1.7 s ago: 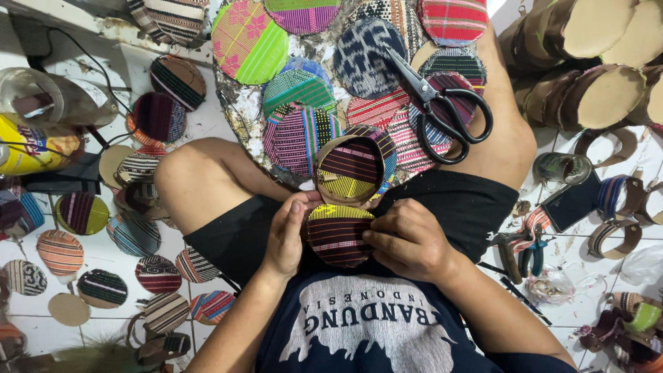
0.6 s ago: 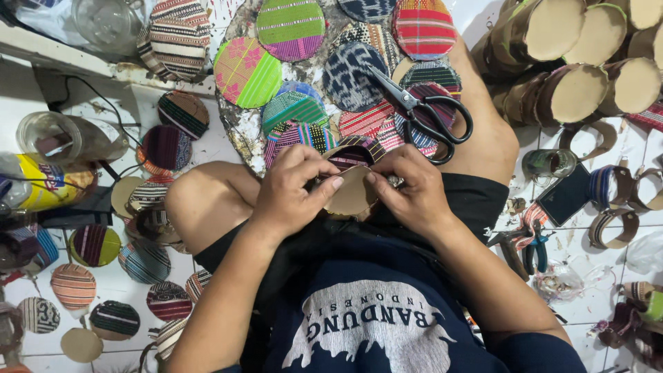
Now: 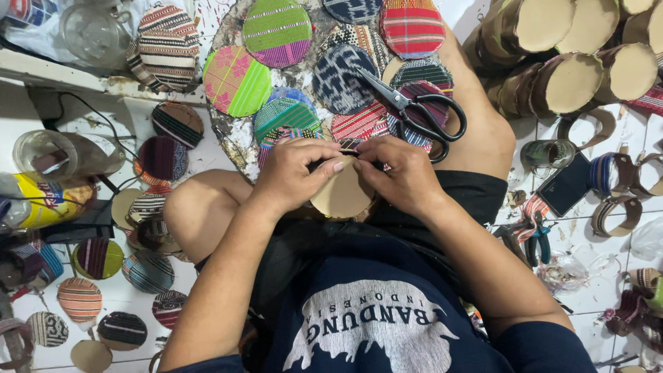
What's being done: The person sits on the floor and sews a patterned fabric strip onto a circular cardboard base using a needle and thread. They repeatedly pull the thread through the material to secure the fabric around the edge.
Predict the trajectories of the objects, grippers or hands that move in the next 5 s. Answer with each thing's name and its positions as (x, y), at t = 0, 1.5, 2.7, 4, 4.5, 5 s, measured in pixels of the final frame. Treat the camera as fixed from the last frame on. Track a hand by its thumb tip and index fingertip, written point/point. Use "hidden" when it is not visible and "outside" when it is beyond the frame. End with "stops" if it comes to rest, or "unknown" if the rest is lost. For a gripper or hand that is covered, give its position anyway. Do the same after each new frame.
round cardboard base with maroon and yellow fabric: (343, 190) (350, 202) (370, 228) (342, 188) stops
brown fabric-covered strip ring: (347, 154) (349, 163) (378, 200) (338, 160) stops
left hand: (342, 163)/(343, 159) (342, 172)/(334, 170) (360, 196)/(365, 189) (320, 171)/(318, 170) stops
right hand: (357, 164)/(360, 163) (357, 168)/(364, 168) (372, 191)/(385, 198) (349, 169)/(352, 154) (361, 173)/(368, 168) (360, 171)/(365, 170)

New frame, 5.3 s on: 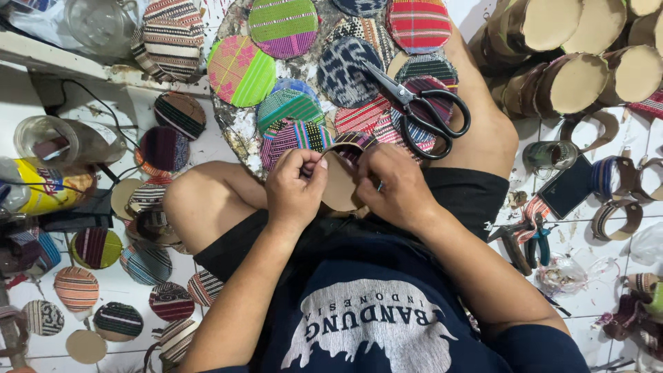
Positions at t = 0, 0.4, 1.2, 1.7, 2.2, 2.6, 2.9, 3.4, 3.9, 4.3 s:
round cardboard base with maroon and yellow fabric: (341, 181) (342, 183) (343, 184) (348, 199) (362, 216) (378, 236) (375, 224) (353, 195) (341, 182) (338, 182)
brown fabric-covered strip ring: (342, 149) (339, 148) (340, 148) (342, 162) (358, 176) (369, 194) (366, 182) (343, 161) (331, 149) (332, 148)
left hand: (321, 161)/(318, 160) (323, 161)/(320, 153) (325, 161)/(325, 154) (329, 174)/(328, 169) (351, 191)/(351, 180) (361, 207)/(363, 201) (358, 196)/(353, 198) (329, 172)/(324, 172) (324, 161)/(320, 147) (323, 154)/(324, 150)
right hand: (359, 175)/(361, 172) (352, 161)/(355, 155) (351, 156)/(355, 156) (355, 170)/(362, 170) (370, 188)/(376, 190) (379, 206)/(385, 208) (374, 198)/(388, 187) (359, 171)/(362, 170) (346, 155)/(348, 154) (343, 154)/(349, 153)

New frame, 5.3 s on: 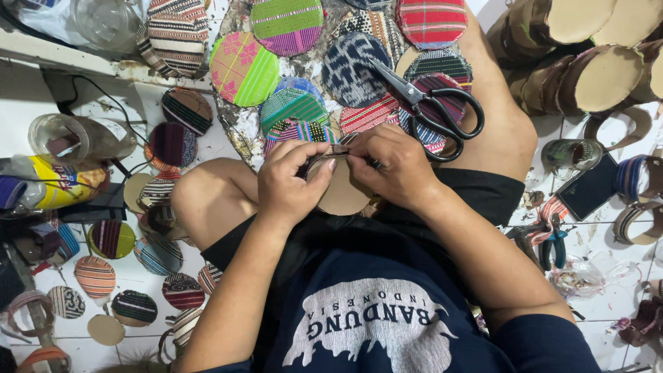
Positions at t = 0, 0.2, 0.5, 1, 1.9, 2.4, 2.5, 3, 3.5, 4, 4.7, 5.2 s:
round cardboard base with maroon and yellow fabric: (343, 188) (344, 188) (343, 188) (343, 189) (349, 192) (354, 200) (349, 196) (352, 184) (350, 187) (353, 186) (356, 198) (365, 224)
brown fabric-covered strip ring: (337, 152) (339, 152) (340, 153) (343, 152) (346, 156) (345, 165) (341, 160) (346, 153) (347, 155) (347, 153) (353, 168) (366, 192)
left hand: (331, 159)/(328, 146) (333, 160)/(331, 147) (333, 161)/(333, 150) (335, 158)/(334, 152) (343, 164)/(343, 158) (339, 169)/(339, 168) (335, 167)/(332, 166) (327, 167)/(323, 167) (323, 171)/(317, 170) (333, 170)/(328, 158) (338, 181)/(334, 175) (351, 208)/(345, 203)
right hand: (349, 156)/(355, 158) (350, 155)/(358, 159) (350, 156)/(357, 159) (350, 156)/(361, 159) (351, 157)/(363, 163) (348, 166)/(356, 166) (345, 170)/(350, 160) (365, 168)/(373, 152) (367, 168)/(371, 165) (362, 162)/(366, 152) (370, 176)/(370, 171) (380, 206)/(383, 186)

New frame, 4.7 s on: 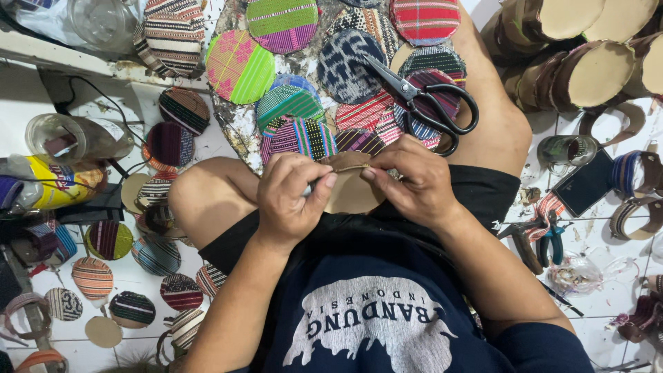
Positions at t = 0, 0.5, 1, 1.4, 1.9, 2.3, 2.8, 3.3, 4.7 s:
round cardboard base with maroon and yellow fabric: (351, 192) (360, 216) (365, 230) (369, 238) (370, 242) (373, 243) (375, 247) (371, 255) (361, 223)
brown fabric-covered strip ring: (348, 162) (360, 184) (363, 197) (367, 208) (370, 216) (372, 227) (368, 228) (371, 226) (355, 188)
left hand: (333, 174)/(329, 169) (345, 199)/(339, 195) (347, 214)/(340, 210) (353, 228)/(345, 222) (360, 237)/(355, 229) (364, 246)/(363, 237) (368, 250)/(359, 229) (364, 241)/(368, 233) (349, 204)/(347, 192)
right hand: (365, 169)/(365, 164) (375, 197)/(377, 178) (374, 207)/(372, 192) (379, 218)/(377, 210) (379, 228)/(375, 217) (382, 236)/(374, 229) (387, 235)/(381, 226) (382, 236)/(377, 227) (378, 201)/(373, 174)

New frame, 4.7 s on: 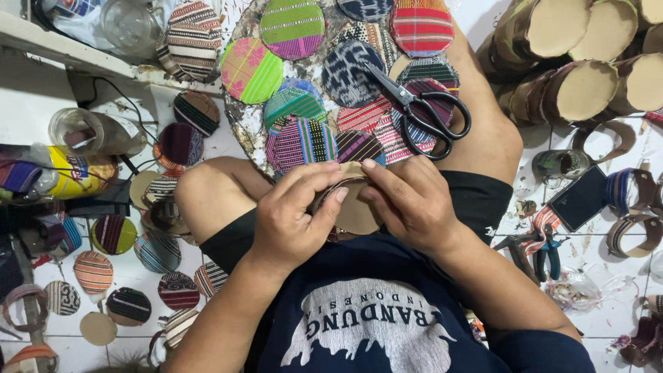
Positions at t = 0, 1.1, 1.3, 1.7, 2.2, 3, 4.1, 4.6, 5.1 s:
round cardboard base with maroon and yellow fabric: (354, 207) (354, 205) (350, 206) (352, 209) (347, 191) (347, 199) (343, 183) (341, 180) (348, 180)
brown fabric-covered strip ring: (350, 174) (352, 170) (347, 172) (349, 174) (340, 167) (345, 175) (347, 153) (341, 148) (351, 149)
left hand: (344, 189)/(342, 177) (349, 192)/(343, 173) (344, 188)/(343, 180) (345, 189)/(347, 188) (330, 184)/(308, 163) (341, 188)/(345, 181) (317, 179)/(308, 174) (332, 169)/(334, 152) (338, 165)/(336, 148)
right hand: (371, 188)/(368, 161) (373, 179)/(366, 169) (365, 184)/(361, 168) (359, 186)/(354, 177) (362, 171)/(363, 149) (352, 186)/(348, 180) (370, 158)/(364, 148) (359, 159)/(358, 138) (371, 160)/(360, 141)

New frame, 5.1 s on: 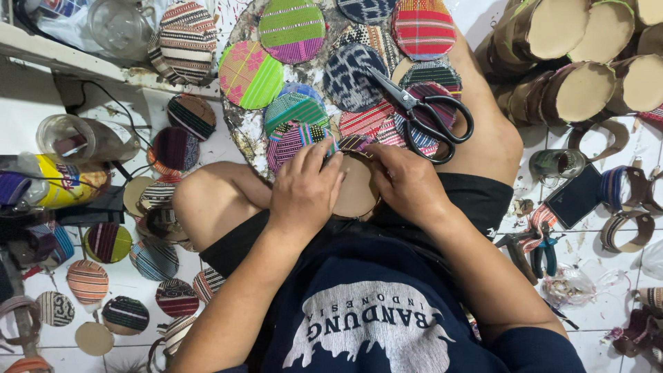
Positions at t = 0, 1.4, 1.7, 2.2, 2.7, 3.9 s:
brown fabric-covered strip ring: (354, 154) (352, 154) (349, 153) (352, 160) (340, 163) (332, 161)
left hand: (342, 171)/(340, 154) (332, 172)/(329, 164) (331, 176)/(325, 166) (330, 177)/(327, 178) (332, 178)/(322, 161) (325, 175)/(322, 164)
right hand: (375, 166)/(364, 147) (371, 159)/(365, 148) (370, 162)/(363, 150) (377, 162)/(373, 152) (347, 176)/(344, 168) (339, 164)/(341, 160)

